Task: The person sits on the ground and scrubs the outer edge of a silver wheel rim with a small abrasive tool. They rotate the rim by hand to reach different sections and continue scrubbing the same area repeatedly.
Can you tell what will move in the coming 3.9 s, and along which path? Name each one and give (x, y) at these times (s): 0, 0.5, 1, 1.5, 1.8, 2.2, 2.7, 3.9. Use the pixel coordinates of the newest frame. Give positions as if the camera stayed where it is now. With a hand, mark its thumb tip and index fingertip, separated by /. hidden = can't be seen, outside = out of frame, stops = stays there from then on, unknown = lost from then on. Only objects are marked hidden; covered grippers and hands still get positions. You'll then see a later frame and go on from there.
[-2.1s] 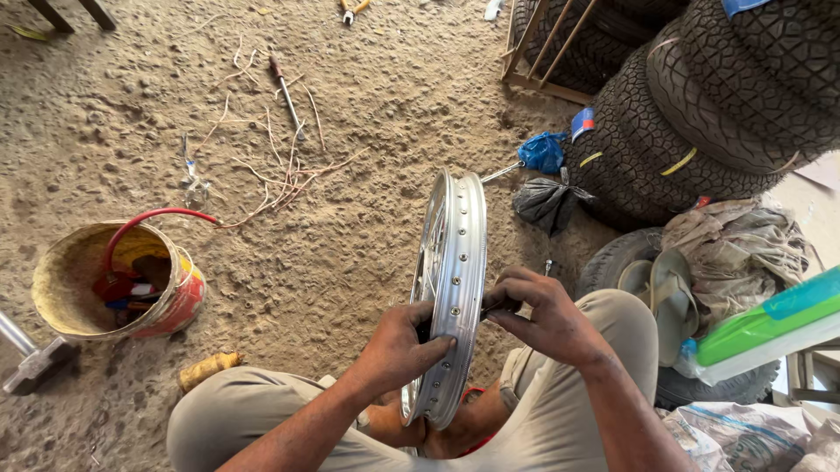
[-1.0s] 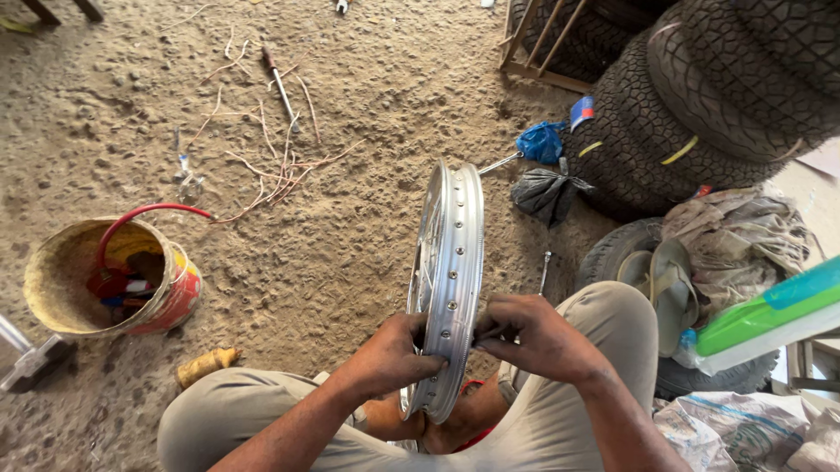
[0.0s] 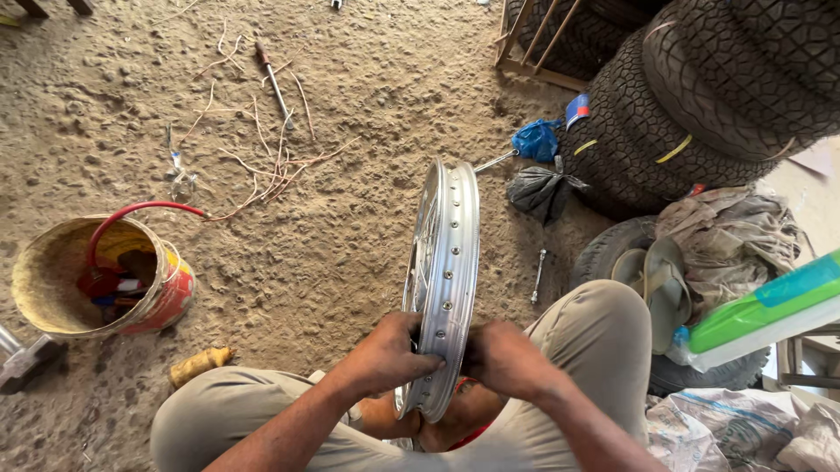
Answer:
small flat dark hand tool: (470, 359) (479, 349) (465, 324) (482, 321) (484, 289) (482, 309) (472, 370) (465, 322)
left hand: (438, 366)/(442, 344) (440, 360)/(441, 358) (432, 305)/(433, 296) (449, 314)/(446, 305) (448, 312)/(448, 313) (446, 313)/(448, 310) (447, 314)/(451, 317) (437, 287)/(430, 276)
right hand: (463, 370)/(460, 358) (472, 361)/(481, 356) (446, 328)/(443, 333) (461, 321)/(461, 322) (471, 282)/(457, 274) (476, 283)/(469, 286) (468, 354)/(462, 361) (457, 300)/(444, 307)

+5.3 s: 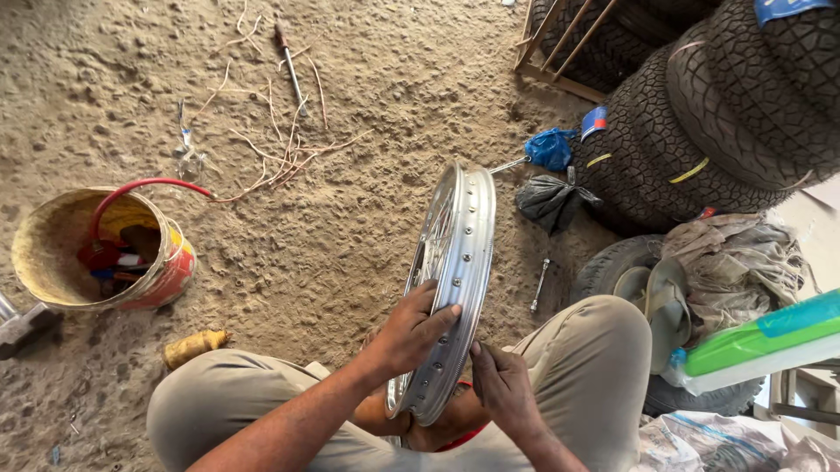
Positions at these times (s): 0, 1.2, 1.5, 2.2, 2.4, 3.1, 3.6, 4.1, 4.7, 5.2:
small flat dark hand tool: (476, 361) (493, 306) (471, 338) (484, 331) (492, 335) (497, 305) (482, 342) (493, 324) (481, 331) (474, 352)
left hand: (458, 309)/(461, 310) (447, 292)/(454, 292) (445, 289)/(448, 290) (454, 313)/(445, 292) (448, 323)/(434, 290) (445, 328)/(444, 307) (448, 329)/(452, 313) (447, 330)/(447, 317) (437, 356)/(438, 308) (439, 357)/(447, 338)
right hand: (475, 346)/(470, 373) (496, 318)/(478, 330) (474, 332)/(469, 340) (482, 336)/(471, 331) (491, 337)/(485, 328) (481, 310)/(477, 297) (464, 351)/(457, 337) (474, 334)/(470, 322) (468, 337)/(466, 325) (457, 363)/(451, 347)

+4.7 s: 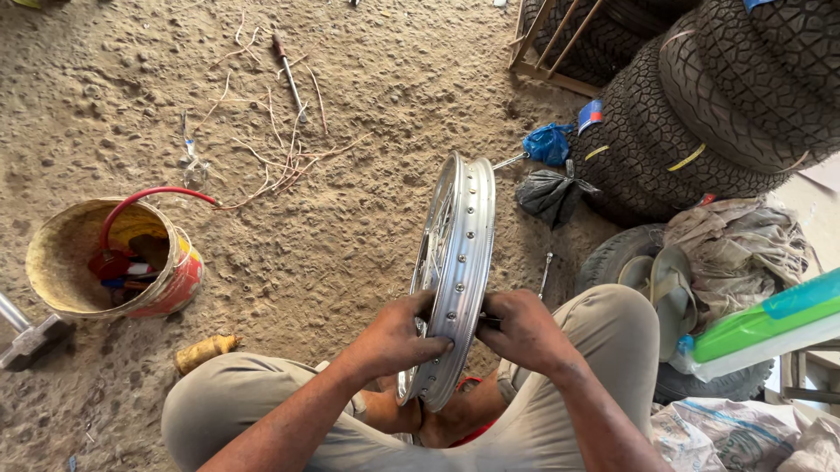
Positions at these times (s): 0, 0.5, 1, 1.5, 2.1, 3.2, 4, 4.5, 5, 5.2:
small flat dark hand tool: (490, 320) (483, 342) (494, 329) (489, 333) (483, 327) (485, 318) (473, 360) (481, 320) (470, 350) (474, 325)
left hand: (447, 346)/(446, 299) (449, 347)/(456, 329) (450, 347)/(454, 329) (449, 343)/(442, 342) (456, 314)/(446, 292) (453, 314)/(446, 306) (453, 313)/(450, 314) (449, 313)/(448, 313) (452, 282)/(455, 290) (450, 294)/(443, 269)
right hand: (477, 326)/(474, 315) (466, 354)/(460, 338) (484, 348)/(478, 333) (475, 339)/(476, 333) (457, 319)/(452, 315) (465, 316)/(465, 314) (475, 350)/(469, 359) (480, 278)/(473, 298) (468, 325)/(451, 334) (466, 305)/(453, 310)

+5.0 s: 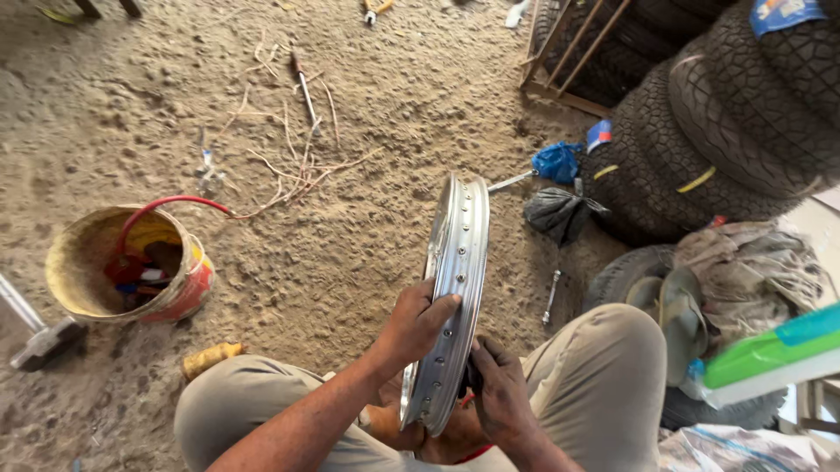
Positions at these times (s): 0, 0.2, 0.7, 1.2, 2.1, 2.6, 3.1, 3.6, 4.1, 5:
small flat dark hand tool: (474, 367) (479, 342) (493, 341) (489, 324) (486, 369) (484, 372) (493, 346) (500, 340) (501, 331) (488, 346)
left hand: (456, 299)/(459, 306) (454, 311)/(447, 286) (461, 322)/(458, 311) (458, 324)/(467, 315) (459, 326)/(467, 322) (455, 344)/(450, 306) (447, 357)/(443, 331) (448, 358)/(449, 332) (454, 359)/(459, 344) (449, 351)/(449, 341)
right hand: (473, 342)/(456, 351) (471, 322)/(457, 327) (478, 340)/(478, 351) (494, 309)/(496, 332) (492, 357)/(494, 372) (480, 364)/(469, 358) (473, 346)/(469, 340) (487, 346)/(478, 332) (485, 344)/(482, 330) (484, 353)/(493, 348)

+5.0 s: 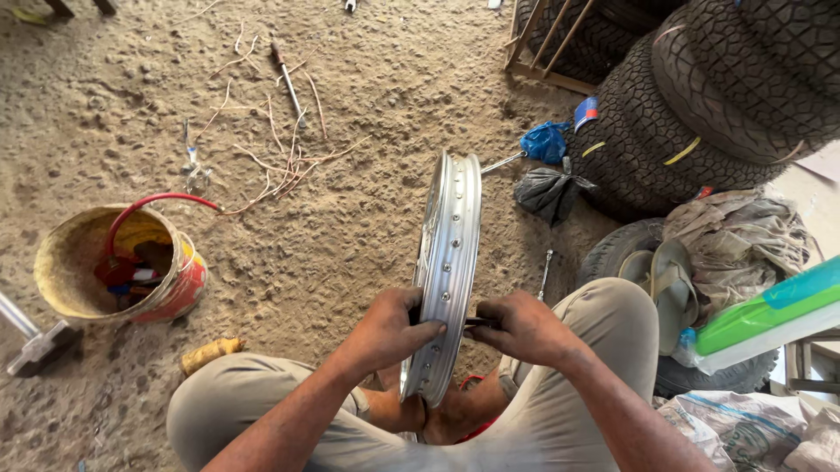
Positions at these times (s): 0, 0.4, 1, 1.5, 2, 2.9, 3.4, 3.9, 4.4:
small flat dark hand tool: (482, 323) (471, 358) (493, 299) (469, 362) (464, 350) (479, 327) (490, 341) (487, 336) (473, 347)
left hand: (442, 327)/(442, 317) (444, 326)/(441, 313) (446, 330)/(448, 309) (446, 333)/(447, 319) (446, 329)/(446, 309) (435, 353)/(436, 311) (436, 354)/(444, 335) (438, 354)/(445, 334) (436, 352)/(435, 315)
right hand: (478, 330)/(487, 324) (464, 355)/(452, 347) (481, 319)/(474, 296) (461, 342)/(451, 332) (453, 331)/(446, 327) (468, 332)/(471, 323) (477, 354)/(478, 346) (491, 345)/(489, 335) (463, 352)/(459, 341)

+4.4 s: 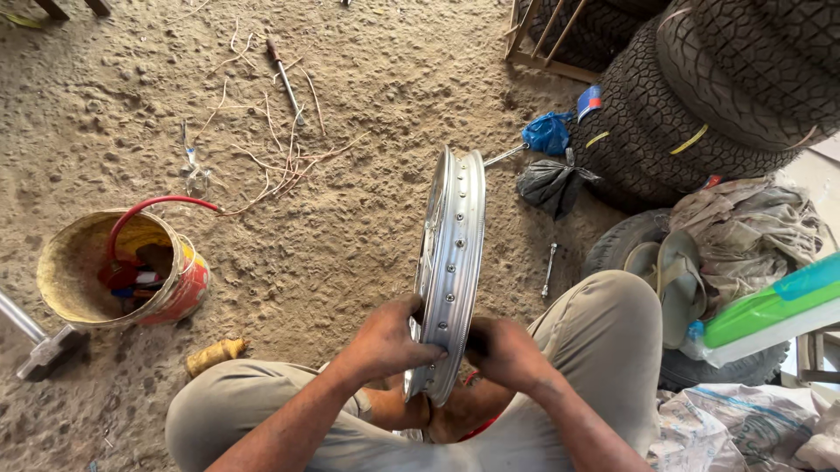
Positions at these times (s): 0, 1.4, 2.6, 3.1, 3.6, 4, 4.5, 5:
small flat dark hand tool: (475, 344) (481, 280) (486, 344) (466, 342) (494, 305) (491, 319) (491, 308) (487, 287)
left hand: (437, 351)/(435, 314) (447, 298)/(447, 297) (446, 299)/(446, 300) (440, 277)/(445, 283) (456, 302)/(443, 278) (455, 299)/(458, 294) stops
right hand: (466, 349)/(462, 338) (473, 247)/(465, 251) (482, 314)/(469, 314) (466, 316)/(458, 335) (495, 304)/(493, 313) (472, 323)/(473, 323) (486, 296)/(482, 307) (488, 277)/(489, 290)

